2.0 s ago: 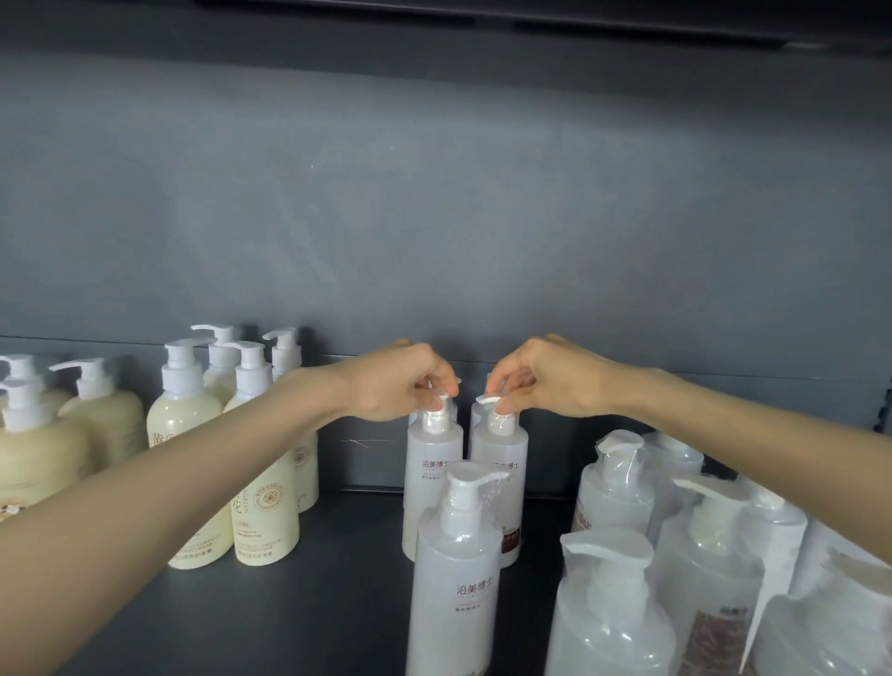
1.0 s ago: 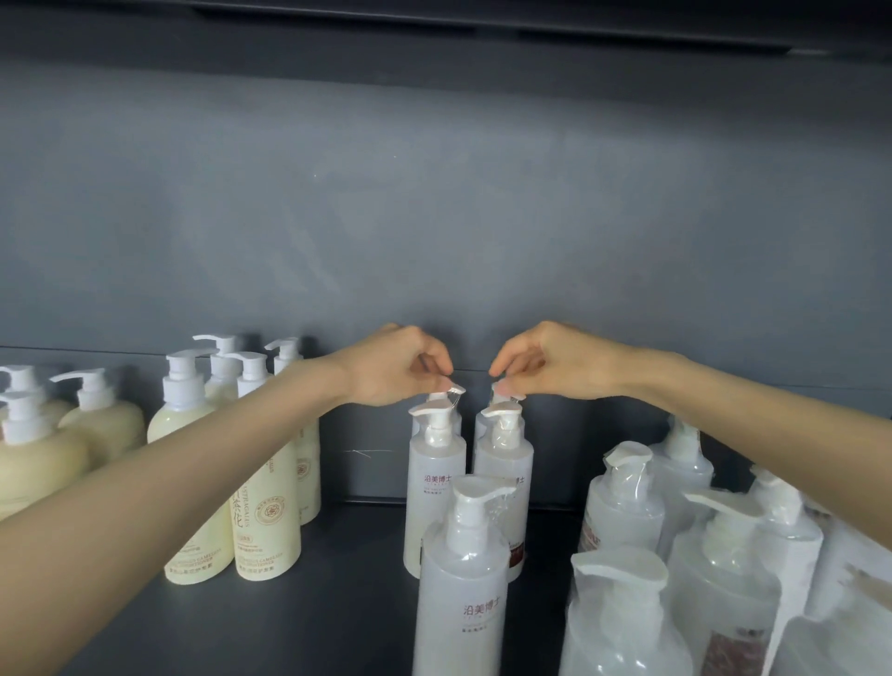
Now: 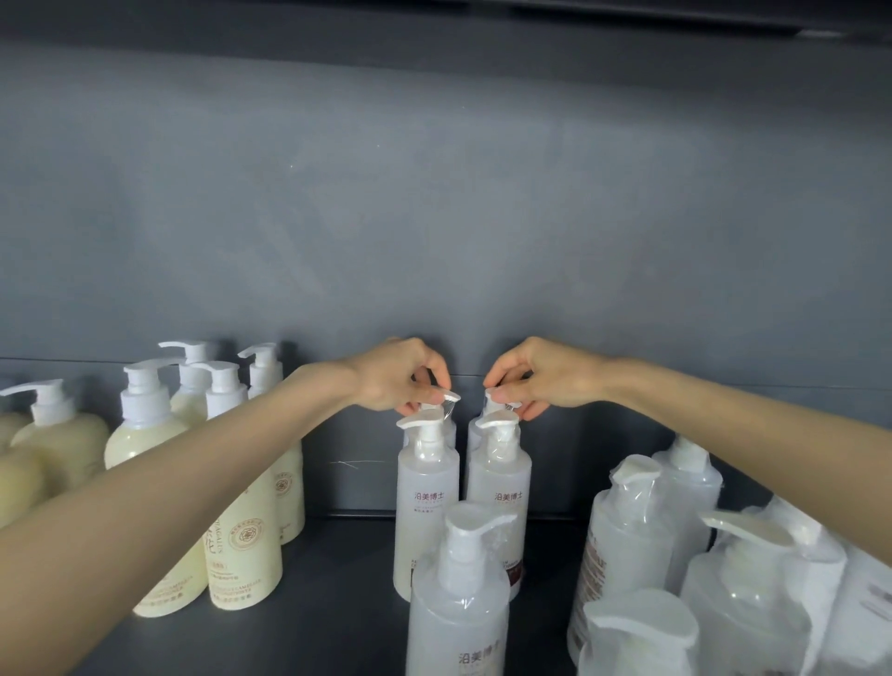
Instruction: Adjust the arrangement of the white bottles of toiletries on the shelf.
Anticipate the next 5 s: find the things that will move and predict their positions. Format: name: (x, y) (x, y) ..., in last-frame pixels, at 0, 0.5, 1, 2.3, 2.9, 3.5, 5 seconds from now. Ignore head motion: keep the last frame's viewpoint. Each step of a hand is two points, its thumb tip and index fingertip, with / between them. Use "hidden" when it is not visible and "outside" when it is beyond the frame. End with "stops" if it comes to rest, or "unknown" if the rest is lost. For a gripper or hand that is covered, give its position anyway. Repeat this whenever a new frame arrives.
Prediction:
white pump bottle with red label: (624, 551) (624, 551) (624, 551) (575, 494) (571, 488) (569, 478) (559, 473)
white pump bottle with red label: (686, 502) (686, 502) (686, 502) (657, 471) (640, 470) (635, 466) (634, 483)
left hand: (442, 395)/(445, 395) (504, 355)/(502, 354) (670, 452)/(637, 443) (577, 412)/(582, 404) (578, 419)/(585, 404) (575, 411)/(582, 396) (682, 394)/(667, 385)
right hand: (491, 395)/(484, 391) (569, 344)/(569, 339) (731, 431)/(723, 417) (641, 418)/(637, 412) (635, 418)/(617, 405) (626, 410)/(614, 401) (733, 388)/(722, 380)

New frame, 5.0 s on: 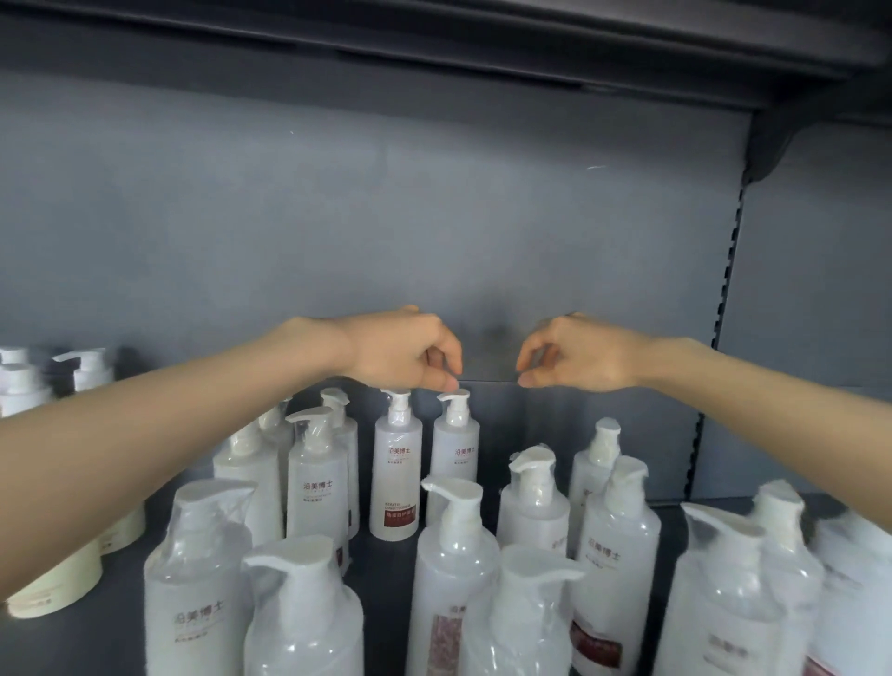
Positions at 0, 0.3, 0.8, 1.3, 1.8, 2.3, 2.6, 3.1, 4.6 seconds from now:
white pump bottle with red label: (534, 518) (534, 518) (547, 572) (509, 519) (506, 483) (510, 472) (513, 470) (513, 467) (559, 453)
white pump bottle with red label: (594, 471) (594, 471) (630, 473) (598, 463) (564, 467) (561, 461) (562, 460) (564, 457) (576, 469)
left hand: (459, 383)/(458, 377) (531, 409)/(521, 405) (575, 473)/(554, 443) (531, 431)/(521, 420) (516, 402)/(514, 396) (512, 394)/(514, 391) (510, 395)/(510, 394) (513, 393)/(515, 390) (668, 403)/(643, 393)
right hand: (516, 379)/(515, 373) (579, 387)/(578, 389) (625, 441)/(596, 417) (590, 433)/(579, 428) (563, 413)/(550, 408) (560, 407)/(547, 402) (561, 405)/(547, 400) (563, 403)/(548, 398) (716, 392)/(710, 389)

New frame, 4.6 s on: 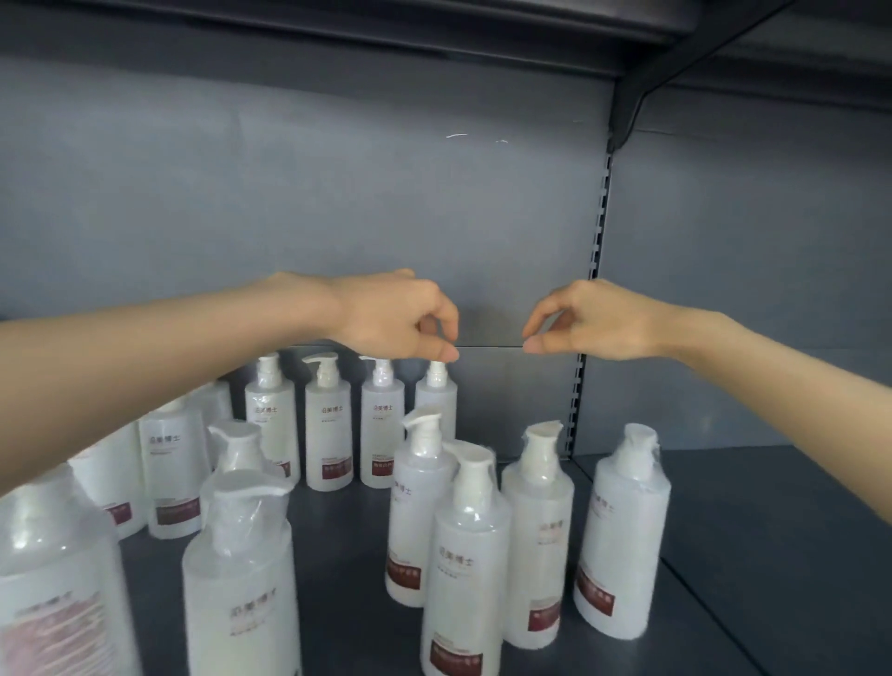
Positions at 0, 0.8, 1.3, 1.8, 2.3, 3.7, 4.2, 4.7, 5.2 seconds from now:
white pump bottle with red label: (537, 544) (538, 535) (558, 487) (517, 458) (494, 429) (485, 421) (490, 422) stops
white pump bottle with red label: (622, 539) (643, 529) (621, 482) (583, 461) (543, 432) (528, 421) (532, 422) (560, 422) (560, 422)
left hand: (459, 354)/(453, 347) (557, 452)/(546, 422) (578, 462)/(528, 387) (552, 509)/(498, 482) (520, 470)/(480, 457) (492, 469)/(468, 461) (495, 475)/(480, 475) (628, 545)/(592, 504) (449, 643)/(413, 602)
right hand: (520, 345)/(522, 343) (642, 510)/(633, 438) (628, 520)/(622, 453) (591, 501)/(592, 445) (553, 462)/(555, 431) (538, 464)/(542, 433) (550, 474)/(549, 449) (613, 508)/(595, 476) (496, 649)/(506, 536)

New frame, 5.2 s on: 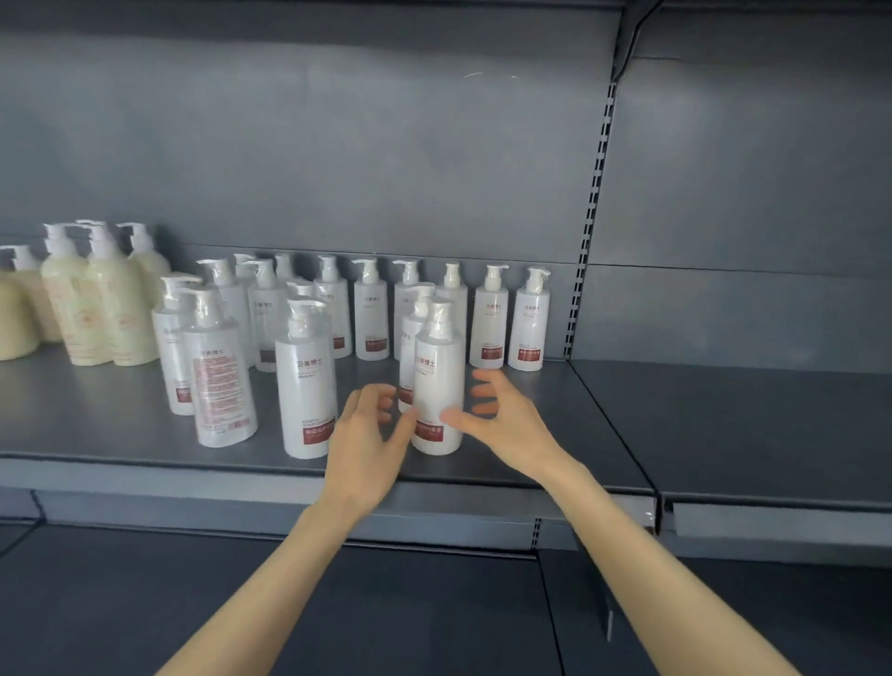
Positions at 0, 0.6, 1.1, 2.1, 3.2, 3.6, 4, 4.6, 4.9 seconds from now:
white pump bottle with red label: (414, 348) (424, 358) (467, 350) (489, 335) (491, 333) (491, 334) (490, 333) (492, 326) (492, 326)
white pump bottle with red label: (438, 386) (494, 370) (513, 355) (529, 336) stops
left hand: (414, 406)/(397, 386) (433, 384)/(407, 353) (471, 387)/(452, 356) (497, 367)/(472, 350) (491, 366)/(474, 358) (488, 365)/(472, 349) (482, 369)/(469, 363) (396, 410)/(394, 391) (269, 417)/(272, 402)
right hand: (441, 413)/(467, 368) (490, 390)/(506, 359) (495, 384)/(519, 355) (520, 367)/(540, 337) (523, 366)/(543, 335) (524, 366)/(543, 334) (525, 368)/(542, 346) (456, 378)/(461, 356) (350, 381)/(369, 358)

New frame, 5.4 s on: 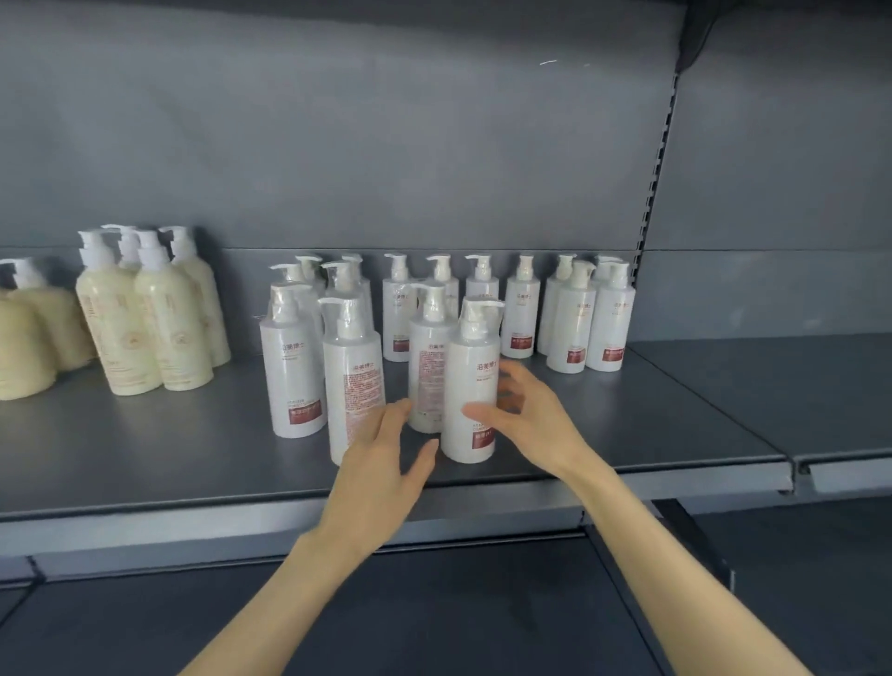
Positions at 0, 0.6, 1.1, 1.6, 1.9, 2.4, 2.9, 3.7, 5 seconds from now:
white pump bottle with red label: (429, 365) (458, 356) (486, 344) (490, 331) (490, 328) (492, 323) (491, 321) (488, 308) (488, 308)
white pump bottle with red label: (471, 390) (525, 359) (531, 345) (529, 332) (528, 329) (527, 324) stops
left hand: (435, 436)/(417, 388) (476, 388)/(431, 357) (507, 394)/(468, 353) (509, 378)/(464, 344) (501, 379)/(474, 346) (503, 367)/(472, 348) (496, 362)/(469, 342) (487, 374)/(472, 361) (241, 384)/(239, 325)
right hand: (466, 407)/(476, 361) (518, 369)/(534, 337) (528, 379)/(539, 328) (528, 362)/(539, 324) (528, 356)/(538, 322) (525, 361)/(536, 339) (523, 360)/(529, 336) (536, 355)/(542, 346) (308, 365)/(354, 300)

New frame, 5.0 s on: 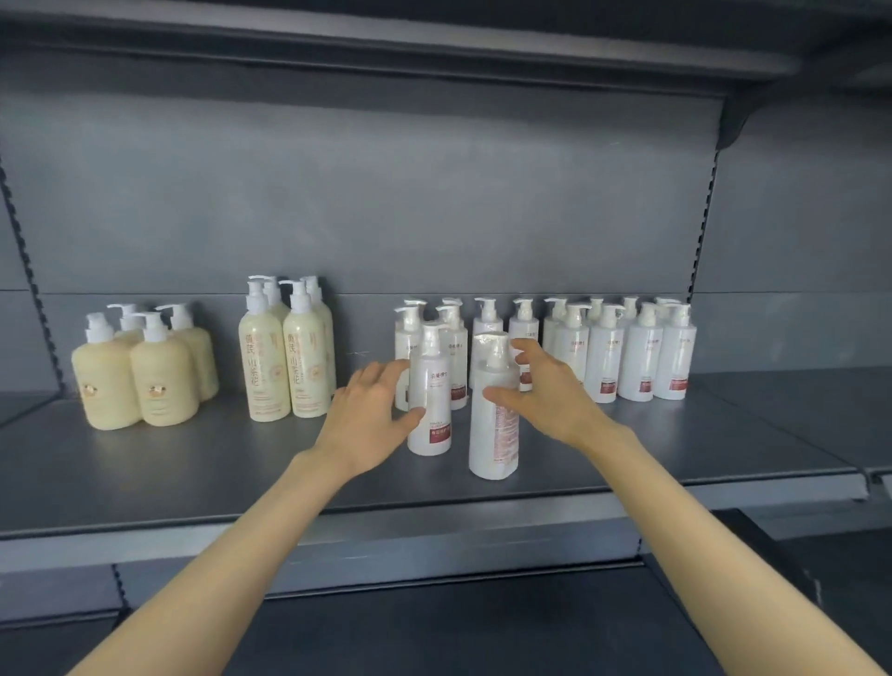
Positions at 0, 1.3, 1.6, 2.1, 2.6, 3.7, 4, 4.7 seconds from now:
white pump bottle with red label: (429, 396) (458, 393) (484, 381) (494, 372) (492, 365) stops
white pump bottle with red label: (495, 414) (519, 399) (536, 382) (532, 372) (524, 364) stops
left hand: (422, 403)/(412, 356) (467, 382)/(450, 341) (496, 371)/(474, 341) (506, 392)/(483, 369) (505, 386)/(479, 374) (499, 392)/(479, 377) (497, 392)/(477, 377) (459, 380)/(451, 384)
right hand: (483, 387)/(506, 335) (501, 378)/(522, 343) (531, 363)/(541, 336) (537, 377)/(551, 351) (530, 381)/(542, 360) (532, 377)/(542, 360) (533, 376)/(543, 361) (533, 381)/(540, 373)

